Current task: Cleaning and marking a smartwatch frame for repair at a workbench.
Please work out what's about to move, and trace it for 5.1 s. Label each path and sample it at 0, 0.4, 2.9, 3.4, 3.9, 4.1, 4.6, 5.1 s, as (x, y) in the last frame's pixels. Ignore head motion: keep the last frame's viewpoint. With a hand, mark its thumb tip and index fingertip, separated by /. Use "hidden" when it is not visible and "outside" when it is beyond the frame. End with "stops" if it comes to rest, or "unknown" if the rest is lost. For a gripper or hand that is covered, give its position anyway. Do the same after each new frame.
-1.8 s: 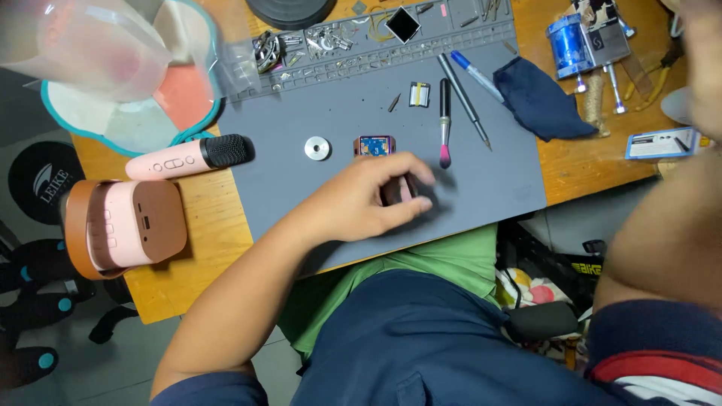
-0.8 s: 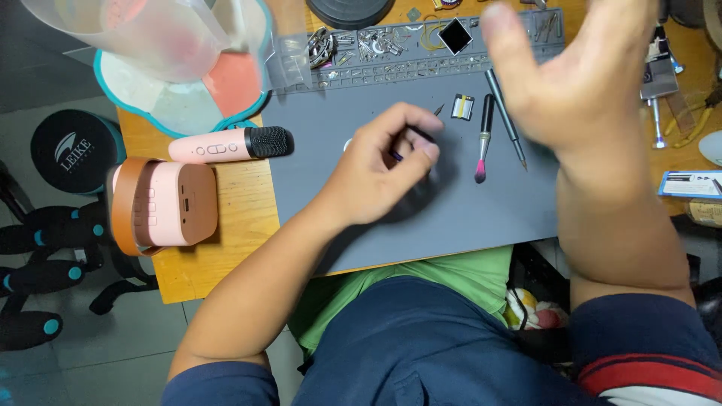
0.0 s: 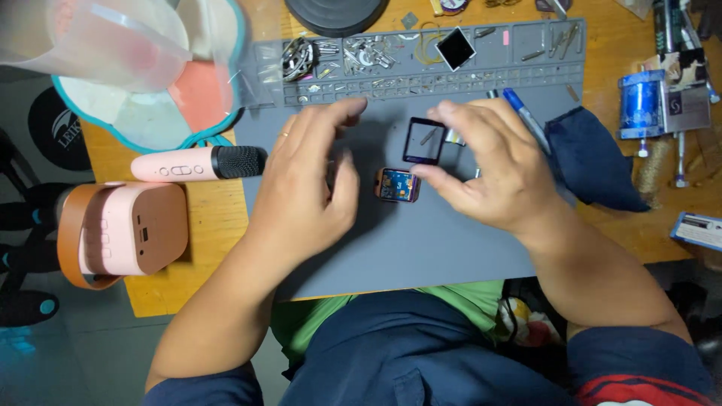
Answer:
black square smartwatch glass frame: (424, 141) (440, 135) (443, 184) (435, 187) (431, 183) (427, 177) (411, 150) (414, 174)
left hand: (346, 164)/(359, 103) (358, 196)/(333, 150) (427, 206)/(459, 171) (421, 209)/(453, 173) (416, 204)/(450, 166) (414, 192)/(443, 148) (400, 168)/(419, 121) (399, 167)/(430, 143)
right hand: (414, 166)/(442, 108) (432, 157)/(470, 91) unknown

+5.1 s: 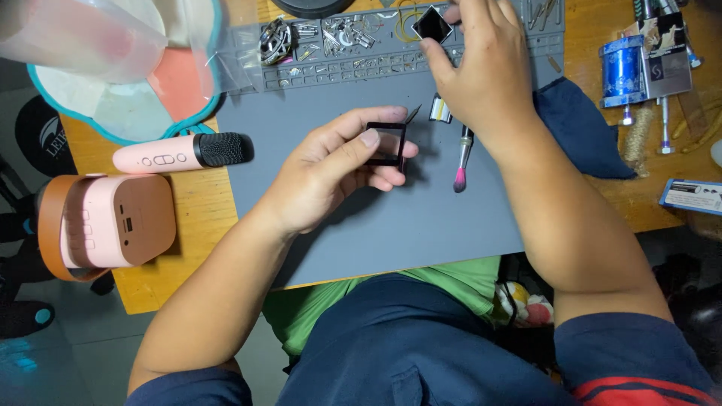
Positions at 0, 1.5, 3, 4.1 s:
black square smartwatch glass frame: (385, 144) (406, 154) hidden hidden
navy blue cleaning cloth: (580, 131) (544, 110) (400, 109) (423, 134)
left hand: (367, 136)/(400, 113) (386, 160)/(424, 128) (392, 176)/(377, 159) (363, 152)/(362, 137)
right hand: (433, 40)/(443, 6) (589, 98)/(578, 52) (410, 143)/(433, 138) (438, 108)/(409, 98)

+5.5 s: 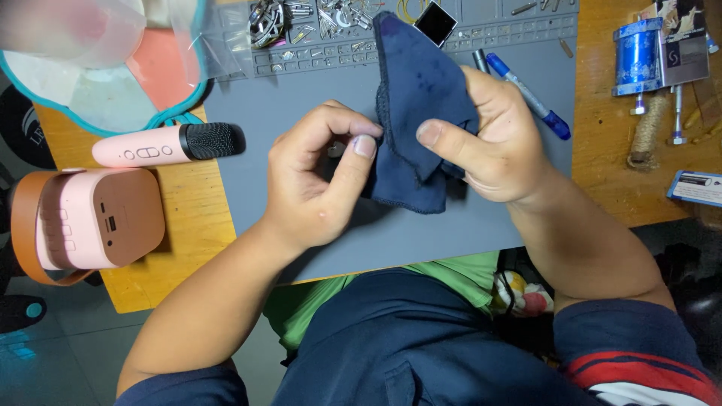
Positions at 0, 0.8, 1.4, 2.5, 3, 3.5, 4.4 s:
black square smartwatch glass frame: hidden hidden hidden (398, 138) (382, 146) (368, 184) (388, 161)
navy blue cleaning cloth: (415, 118) (446, 115) (417, 128) (611, 66) (619, 65) stops
blue and silver marker pen: (528, 97) (528, 97) (528, 97) (528, 97) (565, 67) outside (486, 27)
small blue marker cap: (498, 64) (498, 64) (498, 64) (498, 64) (560, 17) outside hidden
left hand: (365, 146)/(374, 139) (369, 145)/(366, 129) (378, 161)/(379, 114) (389, 190)/(386, 102) (356, 190)/(391, 98) (320, 166)/(409, 161) (350, 132)/(425, 143)
right hand: (427, 132)/(410, 98) (485, 70)/(462, 111) (442, 108)/(442, 112) (662, 55)/(706, 35) (566, 89)/(563, 51) (546, 29)/outside (533, 4)/outside

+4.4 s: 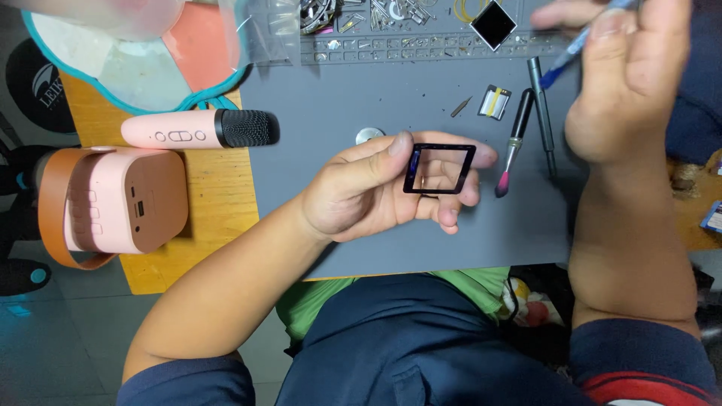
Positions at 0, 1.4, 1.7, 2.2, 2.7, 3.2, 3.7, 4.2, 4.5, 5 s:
black square smartwatch glass frame: (440, 168) (460, 156) (461, 157) (460, 157) stops
blue and silver marker pen: (584, 41) (569, 210) (571, 211) (568, 209) (575, 221) (571, 235) (564, 240) stops
left hand: (405, 134)/(479, 152) (426, 152)/(478, 125) (426, 155)/(479, 126) (427, 156)/(481, 130) stops
right hand: (609, 14)/outside (483, 206)/(499, 181) (483, 205)/(499, 179) (486, 198)/(516, 174) (489, 195)/(518, 180) (485, 201)/(502, 192) (483, 217)/(498, 197) stops

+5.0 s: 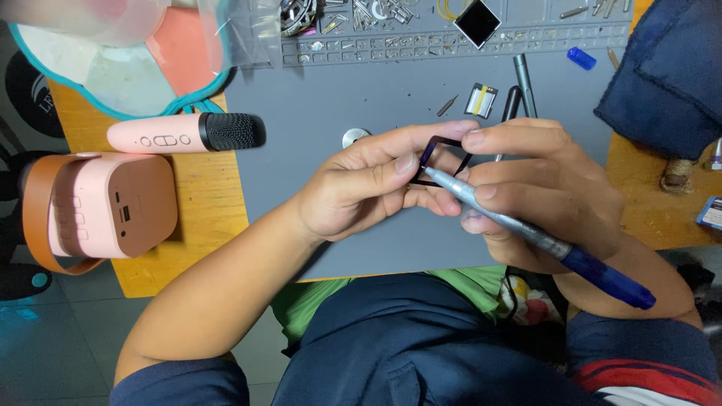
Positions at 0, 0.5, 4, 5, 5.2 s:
black square smartwatch glass frame: (442, 162) (443, 162) (426, 159) (448, 173) (453, 182)
blue and silver marker pen: (538, 237) (546, 235) outside (546, 186) (551, 189)
left hand: (411, 163)/(465, 131) (409, 161)/(466, 129) (387, 161)/(447, 116) (410, 181)/(458, 120) (418, 219)/(470, 152)
right hand: (466, 218)/(483, 201) (472, 218)/(490, 198) outside (427, 201)/(480, 203) (433, 203)/(492, 202)

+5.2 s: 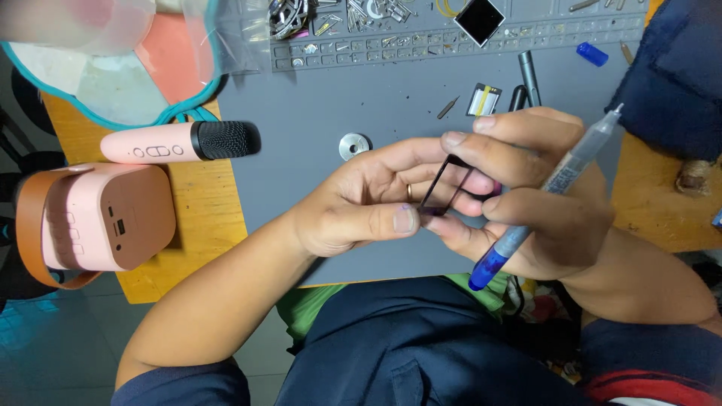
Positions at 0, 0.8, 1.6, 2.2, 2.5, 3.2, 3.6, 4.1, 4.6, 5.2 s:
black square smartwatch glass frame: (447, 186) (437, 197) (439, 199) stops
blue and silver marker pen: (548, 194) (569, 313) (551, 295) (549, 296) (549, 297) (549, 294) (550, 292) (548, 300) (553, 288) (553, 286)
left hand: (410, 226)/(465, 155) (399, 237)/(469, 165) (401, 242)/(467, 175) stops
right hand: (428, 206)/(487, 207) (499, 308)/(500, 284) (465, 273)/(474, 260) (465, 271)/(472, 258) (466, 277)/(471, 262) (464, 270)/(473, 259) (468, 269)/(474, 255) (466, 279)/(473, 262) (471, 267)/(484, 246) (470, 264)/(483, 244)

